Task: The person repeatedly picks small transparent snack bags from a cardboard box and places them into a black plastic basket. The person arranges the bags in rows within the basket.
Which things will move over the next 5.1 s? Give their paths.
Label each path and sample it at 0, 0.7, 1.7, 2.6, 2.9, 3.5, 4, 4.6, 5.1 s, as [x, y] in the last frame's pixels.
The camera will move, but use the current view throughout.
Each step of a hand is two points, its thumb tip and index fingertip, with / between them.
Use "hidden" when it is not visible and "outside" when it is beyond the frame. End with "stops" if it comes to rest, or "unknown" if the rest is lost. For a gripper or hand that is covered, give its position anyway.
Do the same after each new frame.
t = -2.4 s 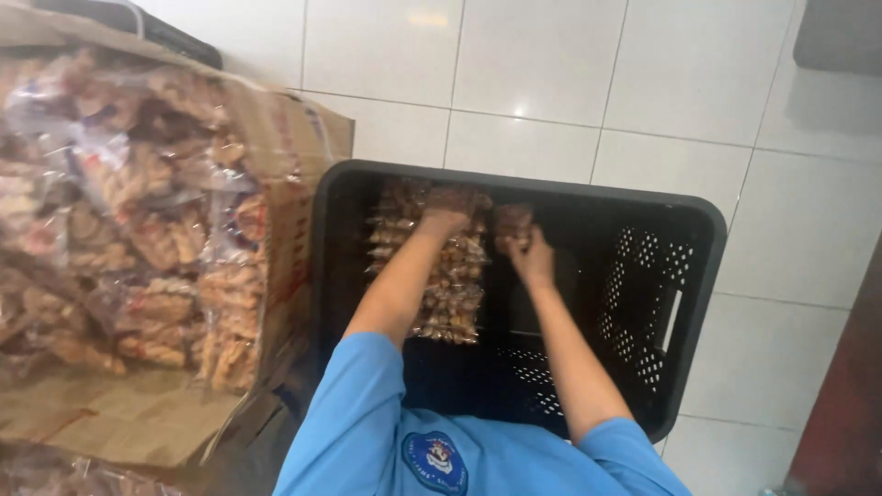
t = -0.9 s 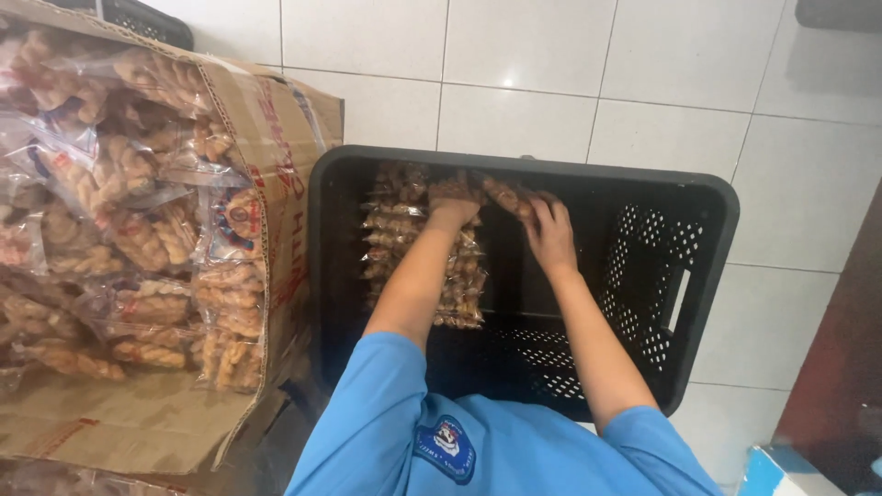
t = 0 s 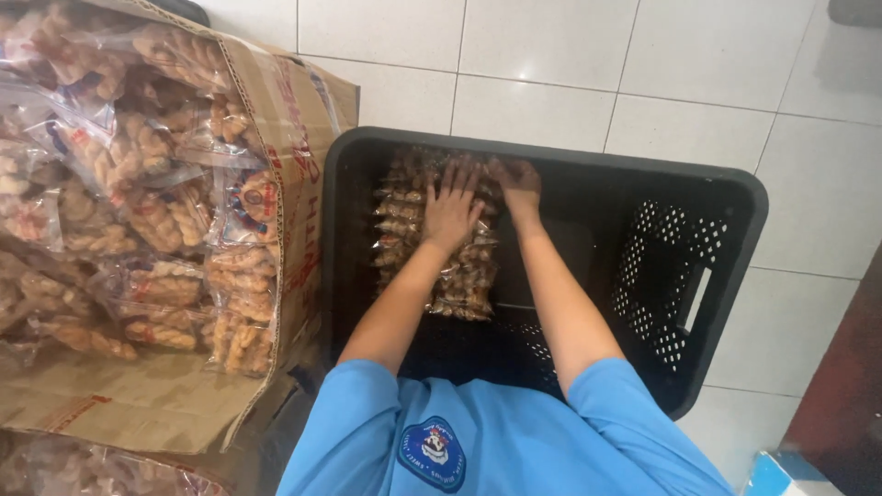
clear bag of twisted snacks: [496, 174] [483, 162] [483, 162] [483, 162] [483, 162] [483, 162] hidden hidden hidden
clear bag of twisted snacks: hidden hidden hidden hidden hidden [110, 353] [110, 353] [5, 371] [52, 411]
clear bag of twisted snacks: hidden hidden hidden hidden hidden hidden outside outside [8, 206]
left hand: [485, 203]/[481, 165] [492, 197]/[491, 172] [435, 271]/[443, 264] [438, 280]/[440, 266] [446, 287]/[455, 274] [166, 211]/[118, 213] [124, 265]/[123, 249] [32, 394]/[35, 367] outside
right hand: [491, 159]/[503, 162] [523, 218]/[520, 228] [460, 283]/[475, 273] [447, 301]/[463, 299] [472, 329]/[495, 306] [304, 413]/[305, 365] [110, 382]/[121, 351] [97, 385]/[121, 348] [25, 444]/[41, 373]

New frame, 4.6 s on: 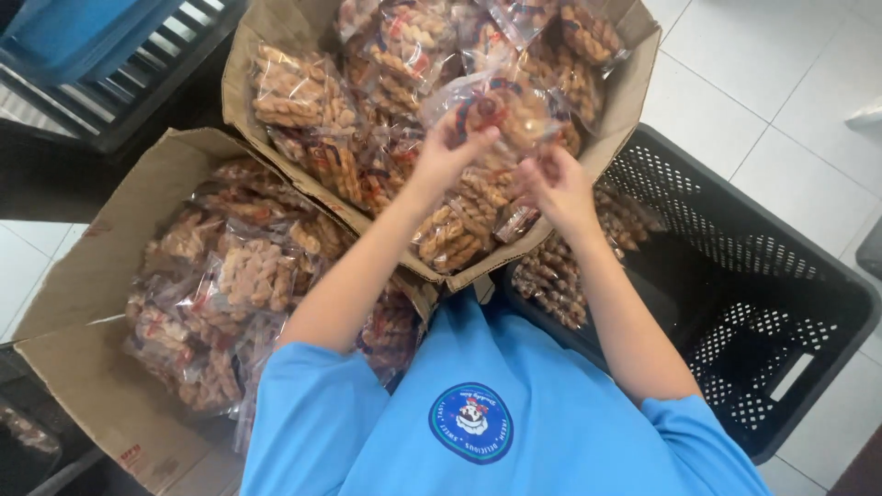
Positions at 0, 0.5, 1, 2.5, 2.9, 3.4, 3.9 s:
clear bag of twisted snacks: [496, 114] [560, 144] [555, 157] [550, 190] [603, 206] [604, 232] [681, 277]
clear bag of twisted snacks: [412, 45] [423, 40] [438, 77] [545, 160] [559, 183] [556, 200] [634, 242]
clear bag of twisted snacks: [296, 91] [296, 91] [296, 91] [296, 91] [297, 89] [423, 116] [645, 195]
left hand: [516, 135]/[496, 126] [389, 16]/outside [431, 83]/[421, 69] [542, 215]/[501, 132] [315, 158]/[328, 110] [417, 128]/[413, 94] [645, 198]/[636, 194]
right hand: [524, 160]/[527, 151] [578, 145]/[559, 121] [566, 170]/[561, 134] [541, 197]/[539, 170] [631, 202]/[604, 150] [652, 215]/[577, 176] [753, 277]/[700, 255]

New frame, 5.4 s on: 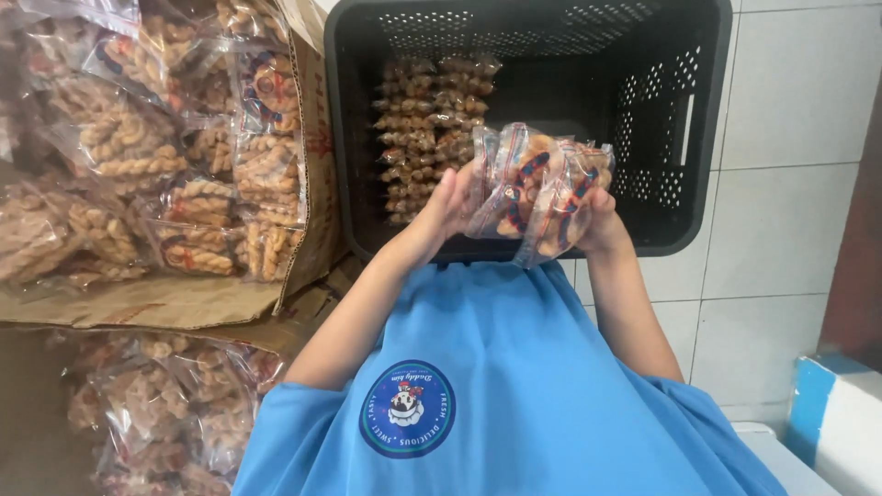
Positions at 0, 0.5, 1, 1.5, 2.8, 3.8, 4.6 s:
clear bag of twisted snacks: [564, 201] [560, 175] [505, 186] [498, 191] hidden hidden hidden
clear bag of twisted snacks: [521, 183] [551, 161] [501, 175] [497, 180] hidden hidden hidden
clear bag of twisted snacks: [493, 165] [554, 138] [500, 159] [495, 168] hidden hidden hidden
clear bag of twisted snacks: [127, 135] hidden hidden hidden [114, 162] [183, 206] [299, 176]
clear bag of twisted snacks: hidden hidden hidden hidden [120, 269] [179, 215] [265, 266]
left hand: [455, 170]/[490, 152] [452, 204]/[418, 171] [440, 209]/[429, 183] [441, 217]/[431, 199] [109, 191]/[57, 193] [154, 252]/[153, 203] [332, 310]/[241, 266]
right hand: [610, 177]/[552, 190] [547, 192]/[553, 154] [505, 214]/[499, 177] [503, 216]/[484, 194] [145, 205]/[121, 169] [177, 253]/[155, 212] [269, 226]/[267, 188]

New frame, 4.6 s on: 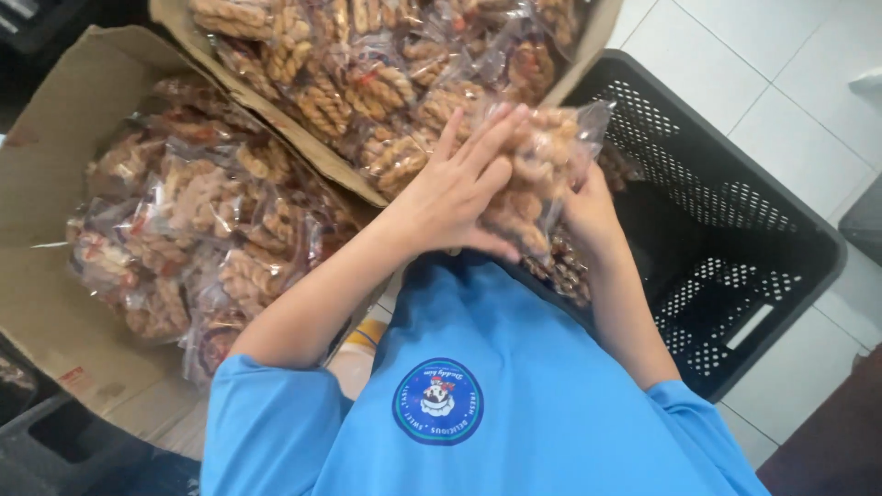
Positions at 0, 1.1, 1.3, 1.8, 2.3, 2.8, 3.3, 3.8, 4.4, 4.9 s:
clear bag of twisted snacks: [554, 149] [611, 222] [637, 227] [609, 204] [508, 156] [432, 109] [457, 118] [561, 207] [702, 260] [696, 266]
clear bag of twisted snacks: [513, 193] [618, 172] [613, 188] [617, 194] [497, 164] [469, 107] [502, 123] [611, 225] [757, 289] [736, 293]
clear bag of twisted snacks: [237, 14] [237, 14] [237, 14] [237, 14] [237, 14] outside [284, 13] [372, 19] [567, 217] [663, 212]
left hand: [521, 263]/[496, 178] [619, 211]/[596, 161] [628, 236]/[663, 221] [613, 262]/[644, 229] [472, 187]/[454, 100] outside outside [360, 16]/[354, 16] [591, 234]/[571, 220] [664, 246]/[646, 245]
right hand: [526, 167]/[540, 139] [624, 227]/[620, 205] [621, 237]/[614, 206] [622, 249]/[590, 212] [517, 202]/[514, 200] [476, 124]/[463, 81] [508, 140]/[494, 97] [637, 245]/[617, 224] [779, 324]/[754, 253] [736, 319]/[728, 279]

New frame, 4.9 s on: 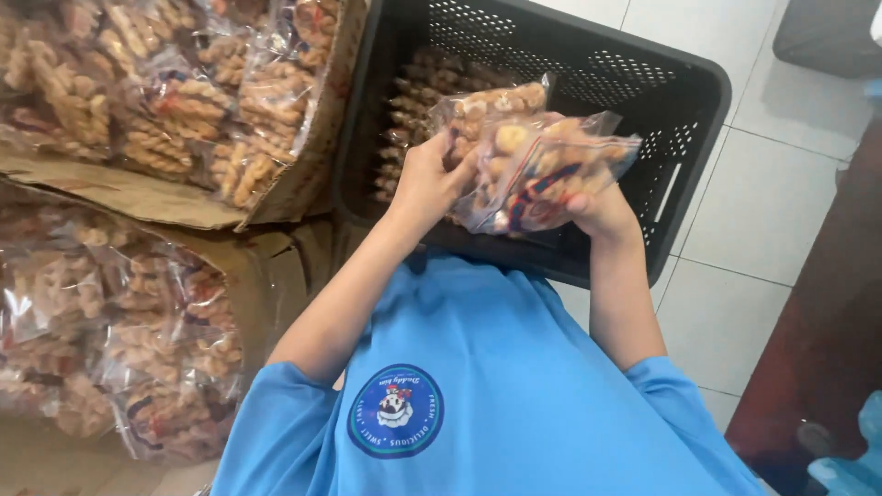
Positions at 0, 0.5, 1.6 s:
clear bag of twisted snacks: [513, 163] [522, 191] [502, 175]
clear bag of twisted snacks: [558, 175] [556, 201] [502, 201]
clear bag of twisted snacks: [493, 117] [513, 150] [498, 155]
left hand: [484, 154]/[472, 160] [499, 157]/[500, 176] [404, 178]/[407, 180]
right hand: [564, 202]/[553, 163] [562, 206]/[549, 198] [491, 182]/[496, 151]

